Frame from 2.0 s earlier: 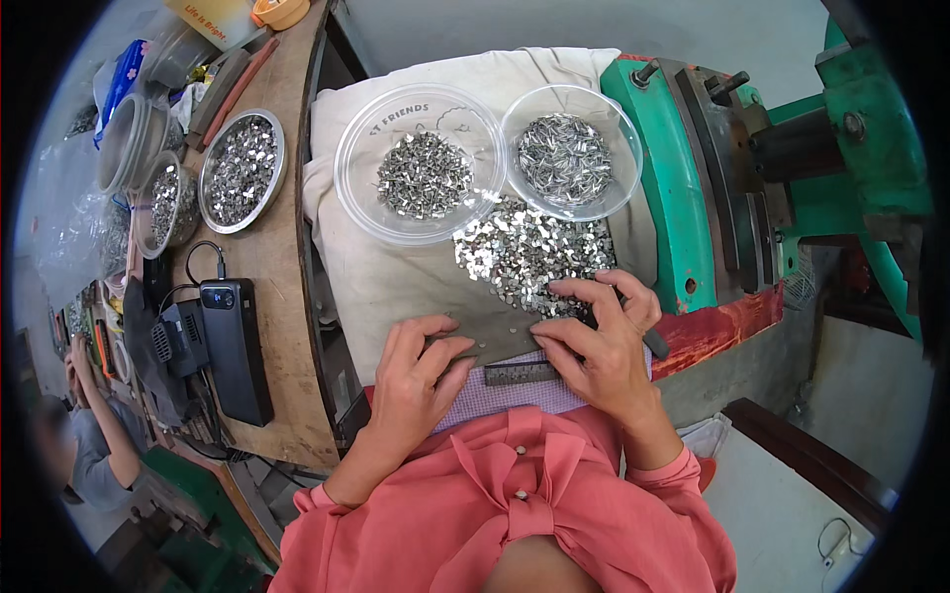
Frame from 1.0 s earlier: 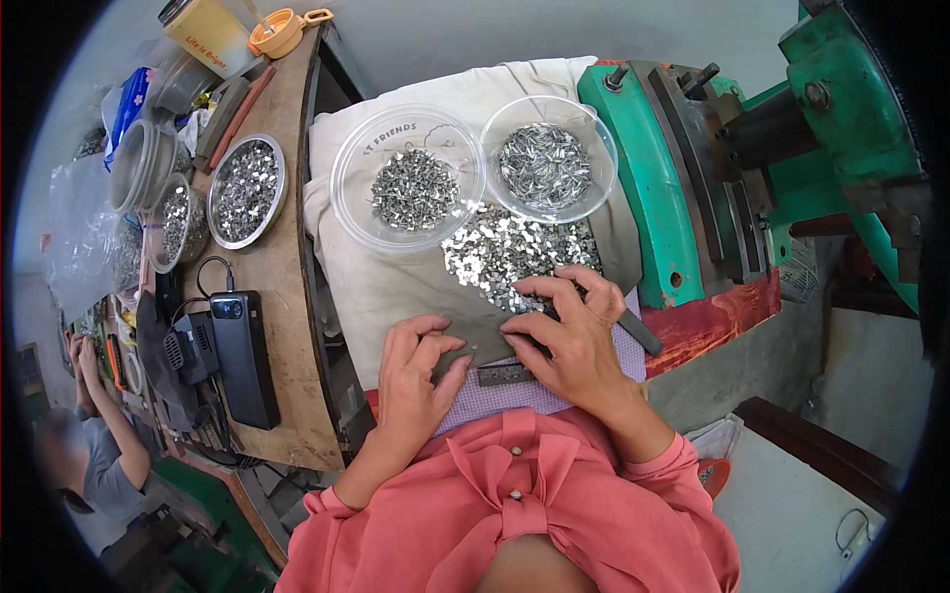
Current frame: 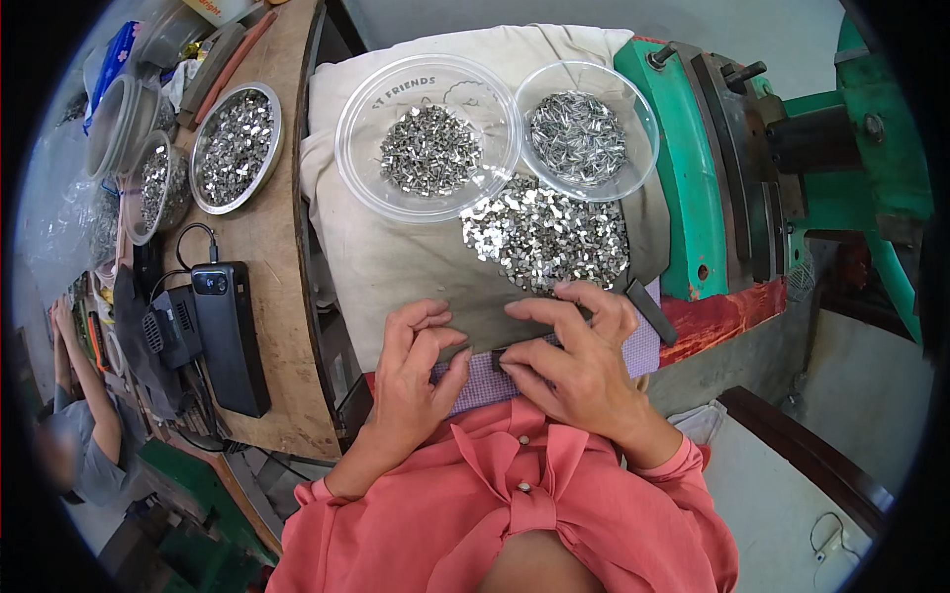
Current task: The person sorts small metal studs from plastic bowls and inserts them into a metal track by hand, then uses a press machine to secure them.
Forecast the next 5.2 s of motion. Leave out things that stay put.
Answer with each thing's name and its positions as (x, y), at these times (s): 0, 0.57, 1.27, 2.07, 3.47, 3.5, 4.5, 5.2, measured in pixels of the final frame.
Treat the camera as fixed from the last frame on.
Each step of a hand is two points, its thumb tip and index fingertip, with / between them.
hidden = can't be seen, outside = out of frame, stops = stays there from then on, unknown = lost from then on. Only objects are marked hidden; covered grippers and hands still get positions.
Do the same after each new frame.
dark metal track strip: (502, 360) (520, 359) (531, 358) stops
left hand: (461, 354)/(456, 338) (474, 373)/(471, 355) (488, 373)/(485, 357) (477, 321)/(496, 278) (460, 322)/(459, 305) (461, 322)/(461, 305) (459, 335)/(464, 323) (473, 335)/(480, 319)
right hand: (513, 369)/(517, 363) (523, 375)/(531, 361) (541, 316)/(543, 306) (549, 308)/(544, 286) (522, 284)/(531, 280) (522, 286)/(531, 282) (535, 312)/(530, 310) (565, 366)/(573, 359)

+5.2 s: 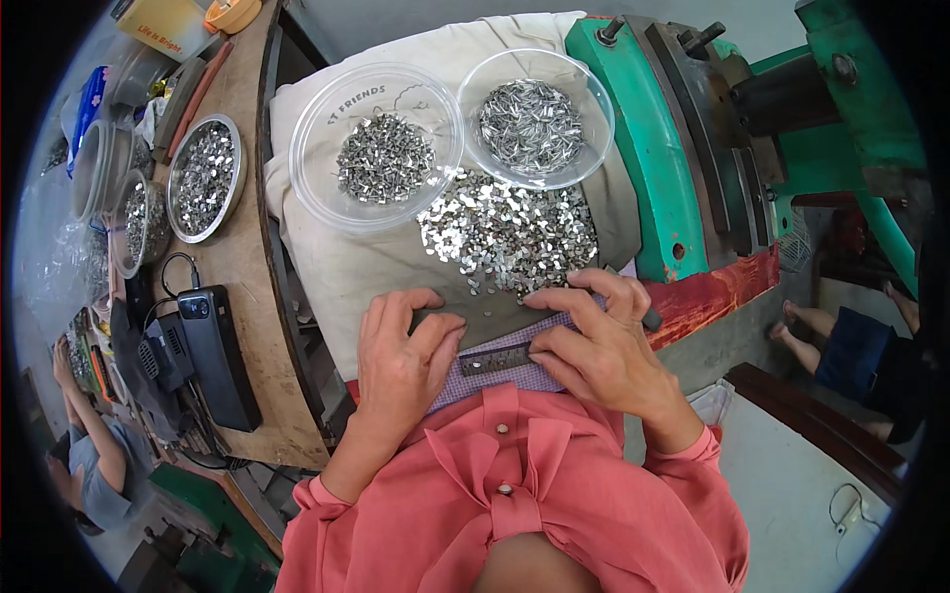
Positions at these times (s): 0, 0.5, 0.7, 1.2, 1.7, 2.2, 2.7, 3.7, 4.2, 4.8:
left hand: (448, 337)/(452, 320) (445, 336)/(440, 325) (442, 336)/(438, 325) (442, 339)/(438, 328) (443, 342)/(439, 328) (439, 333)/(435, 324) (448, 363)/(443, 356) (453, 371)/(447, 361) (475, 372)/(473, 362) (470, 375)/(465, 362)
right hand: (543, 360)/(550, 352) (521, 321)/(512, 316) (508, 315)/(498, 315) (527, 306)/(524, 301) (514, 307)/(510, 304) (523, 313)/(523, 308) (524, 366)/(525, 360) (518, 342)/(522, 340) (518, 313)/(530, 309) (513, 367)/(519, 365)

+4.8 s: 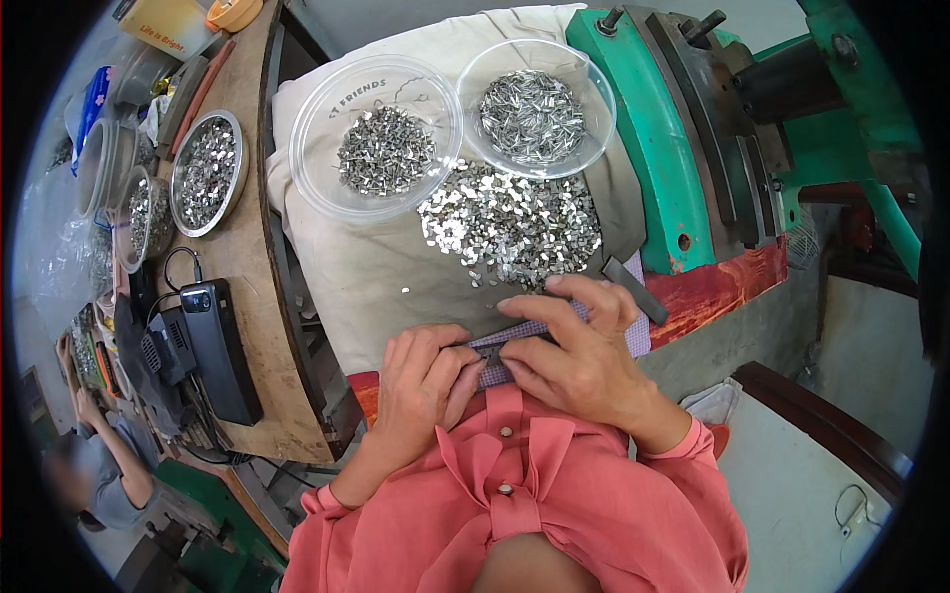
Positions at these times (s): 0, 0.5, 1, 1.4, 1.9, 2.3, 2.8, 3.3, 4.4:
small silver metal stud: hidden hidden (481, 311) (479, 317) (481, 314) (484, 314) (487, 314) (482, 315) (414, 319)
left hand: (473, 369)/(468, 356) (461, 361)/(456, 346) (468, 328)/(471, 311) (471, 331)/(476, 321) (472, 324)/(479, 316) (475, 322)/(481, 316) (473, 321)/(479, 321) (466, 320)/(476, 316) (408, 331)/(410, 319)
right hand: (517, 362)/(522, 359) (511, 316)/(511, 308) (501, 322)/(502, 314) (502, 326)/(496, 315) (502, 322)/(498, 312) (505, 322)/(505, 314) (508, 323)/(511, 318) (505, 323)/(501, 314) (520, 295)/(515, 285)

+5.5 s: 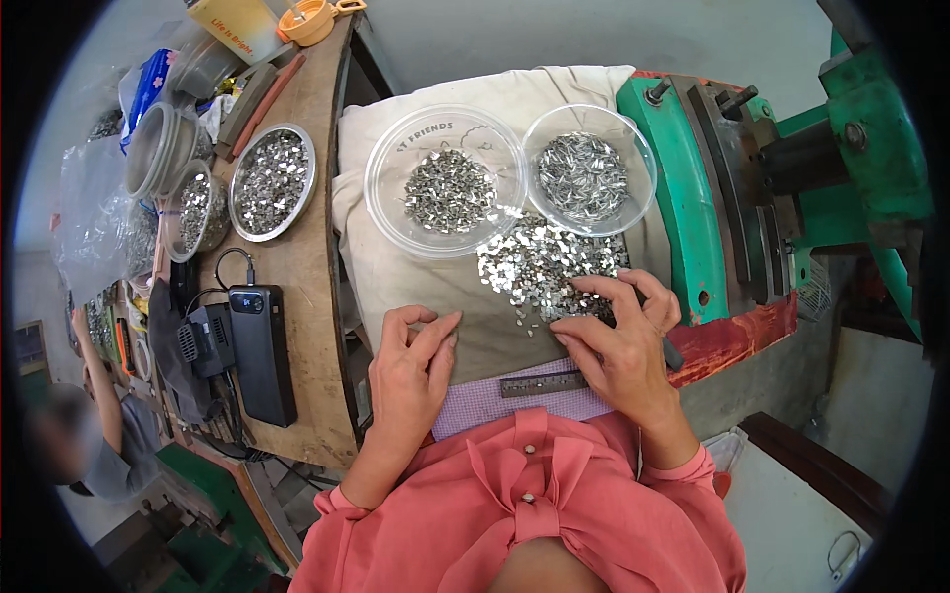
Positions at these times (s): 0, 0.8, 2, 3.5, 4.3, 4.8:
left hand: (448, 344)/(452, 319) (491, 357)/(506, 331) (489, 355)/(510, 327) (492, 362)/(492, 347) (476, 356)/(478, 342) (485, 360)/(487, 344)
right hand: (569, 341)/(564, 332) (544, 345)/(542, 337) (551, 343)/(553, 336) (538, 352)/(539, 345) (539, 350)/(547, 339) (526, 347)/(525, 340)

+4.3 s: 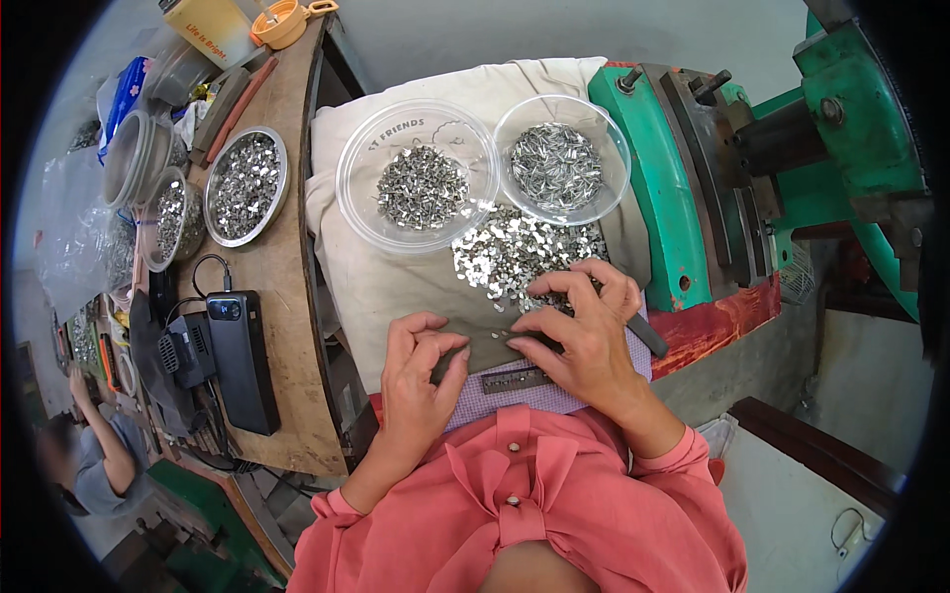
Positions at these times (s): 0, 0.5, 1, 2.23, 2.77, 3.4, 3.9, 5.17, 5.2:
left hand: (456, 354)/(457, 340) (465, 357)/(466, 341) (474, 354)/(478, 343) stops
right hand: (520, 345)/(526, 333) (506, 343)/(504, 335) (502, 353)/(503, 346) (497, 350)/(494, 341) (494, 342)/(495, 336) stops

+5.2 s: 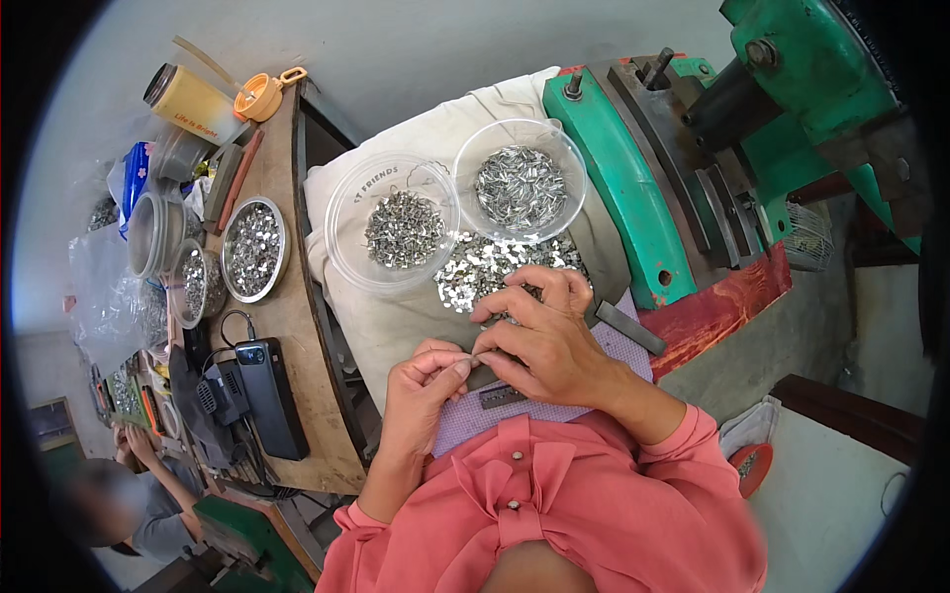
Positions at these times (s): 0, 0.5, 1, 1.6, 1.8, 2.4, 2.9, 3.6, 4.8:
left hand: (465, 366)/(472, 360) (447, 371)/(450, 366) (439, 367)/(432, 363) (492, 360)/(483, 348) (489, 359)/(483, 352) (498, 356)/(494, 344) (476, 368)/(470, 358) (482, 360)/(477, 347) (469, 367)/(466, 356)
right hand: (488, 358)/(489, 356) (525, 340)/(527, 332) (526, 347)/(525, 340) (530, 341)/(531, 332) (536, 342)/(530, 332) (548, 343)/(545, 336) (540, 345)/(539, 338) (550, 345)/(546, 334) (522, 350)/(523, 341)

